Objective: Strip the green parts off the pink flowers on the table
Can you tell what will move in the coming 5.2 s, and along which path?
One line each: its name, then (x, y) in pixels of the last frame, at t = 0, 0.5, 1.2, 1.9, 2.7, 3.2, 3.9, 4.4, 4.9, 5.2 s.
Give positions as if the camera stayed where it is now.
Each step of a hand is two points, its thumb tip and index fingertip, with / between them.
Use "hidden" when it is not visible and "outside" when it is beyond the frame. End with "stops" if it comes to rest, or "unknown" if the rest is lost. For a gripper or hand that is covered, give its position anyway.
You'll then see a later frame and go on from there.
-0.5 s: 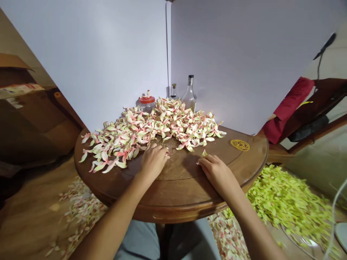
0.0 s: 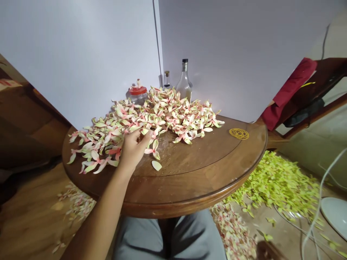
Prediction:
pink and green flower cluster: hidden hidden hidden hidden hidden hidden (116, 110) (117, 111) (156, 115) (158, 116)
left hand: (152, 133)/(149, 141) (135, 136)/(132, 147) (156, 117)/(153, 123) (145, 127)/(148, 119) (134, 113)/(132, 107) (133, 115)/(134, 115) (114, 107)/(119, 113) (116, 107)/(123, 114) (156, 118)/(154, 111) (157, 120)/(157, 112)

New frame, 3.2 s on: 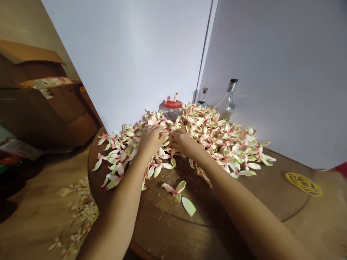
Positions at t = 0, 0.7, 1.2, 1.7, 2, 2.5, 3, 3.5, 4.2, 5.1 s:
pink and green flower cluster: hidden (151, 124) (153, 125) (203, 144) (205, 145) (207, 144) (206, 144) (206, 144) (207, 144) (205, 147)
left hand: (166, 132)/(167, 131) (151, 121)/(154, 127) (153, 122)/(157, 129) (204, 147)/(203, 138) (202, 148)/(204, 139) (205, 152)/(207, 142) (207, 149)/(205, 140) (207, 149)/(204, 140) (207, 149)/(204, 140) (206, 151)/(207, 143)
right hand: (170, 144)/(168, 139) (168, 137)/(164, 131) (172, 140)/(169, 142) (209, 149)/(210, 149) (210, 156)/(212, 151) (214, 151)/(210, 148) (210, 156)/(207, 151) (210, 157)/(205, 150) (211, 159)/(204, 150) (211, 156)/(210, 159)

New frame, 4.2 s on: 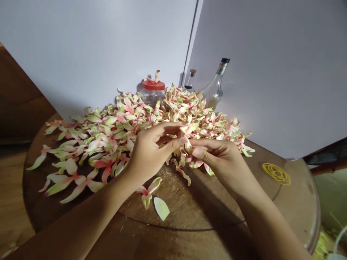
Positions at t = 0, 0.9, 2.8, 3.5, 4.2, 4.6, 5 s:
pink and green flower cluster: (188, 132) (186, 136) (162, 125) (188, 138) (189, 141) (183, 139) (190, 137)
left hand: (186, 139)/(184, 128) (186, 142)/(188, 131) (164, 128)/(156, 137) (183, 145)/(189, 143) (189, 147)/(190, 143) (179, 136)/(181, 131) (186, 140)/(186, 137)
right hand: (190, 152)/(184, 141) (192, 149)/(191, 152) unknown

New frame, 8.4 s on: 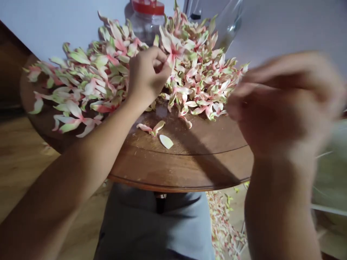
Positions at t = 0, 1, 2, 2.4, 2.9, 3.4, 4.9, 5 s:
pink and green flower cluster: (173, 51) (197, 78) (197, 80) (197, 77) (198, 78) (164, 59) (174, 73) (161, 66)
pink three-petal flower with green tips: hidden hidden hidden hidden hidden (240, 108) (179, 144) (179, 144)
pink three-petal flower with green tips: hidden hidden hidden hidden hidden hidden (196, 89) (207, 94)
left hand: (165, 69)/(167, 73) (196, 90)/(198, 77) (193, 72)/(196, 84) (196, 75)/(200, 81) (197, 78)/(196, 89) (159, 51)/(158, 61) (174, 62)/(174, 68) (157, 60)/(158, 65)
right hand: (246, 89)/(225, 89) (196, 78)/(194, 86) (196, 79)/(193, 90) (195, 79)/(196, 86) (199, 81)/(203, 88) (247, 84)/(246, 89) (211, 76)/(209, 84) (228, 70)/(224, 78)

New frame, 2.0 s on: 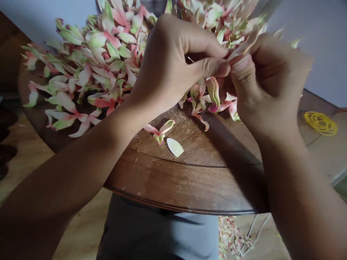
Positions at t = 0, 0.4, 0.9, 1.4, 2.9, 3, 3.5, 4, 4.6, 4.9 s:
pink and green flower cluster: (233, 59) (233, 53) (234, 55) (178, 25) (192, 50) (173, 40) (238, 55) (241, 60) (243, 63) (242, 57)
pink three-petal flower with green tips: hidden hidden hidden (306, 112) (191, 153) stops
pink three-petal flower with green tips: hidden hidden hidden hidden (242, 57) (273, 63) (192, 120) stops
left hand: (229, 43)/(228, 67) (232, 48)/(236, 60) (231, 56)/(226, 75) (170, 10)/(168, 29) (193, 30)/(193, 42) (167, 29)/(168, 39) (220, 70)/(236, 55) (232, 69)/(249, 44) (239, 66)/(253, 45) (240, 58)/(251, 42)
right hand: (233, 56)/(221, 77) (230, 56)/(228, 70) (236, 60)/(243, 72) unknown

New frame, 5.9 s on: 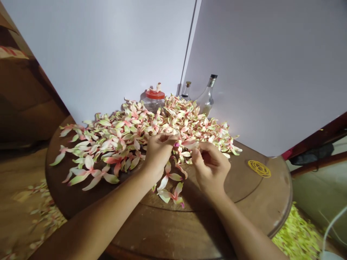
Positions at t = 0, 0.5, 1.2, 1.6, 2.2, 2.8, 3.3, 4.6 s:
pink and green flower cluster: (183, 143) (187, 139) (191, 141) (190, 141) (187, 141) (183, 142) (183, 143) (155, 122)
left hand: (178, 137)/(175, 144) (179, 138)/(182, 140) (186, 143)/(190, 139) (187, 141)/(189, 150) (184, 139)/(181, 153) (176, 139)/(185, 137) (181, 140)/(181, 146) (157, 125)/(154, 121)
right hand: (193, 150)/(192, 155) (193, 143)/(190, 145) (190, 143)/(192, 153) (195, 145)/(193, 150) (195, 147)/(192, 149) (186, 145)/(183, 148) (190, 146)/(186, 150) (219, 146)/(216, 158)

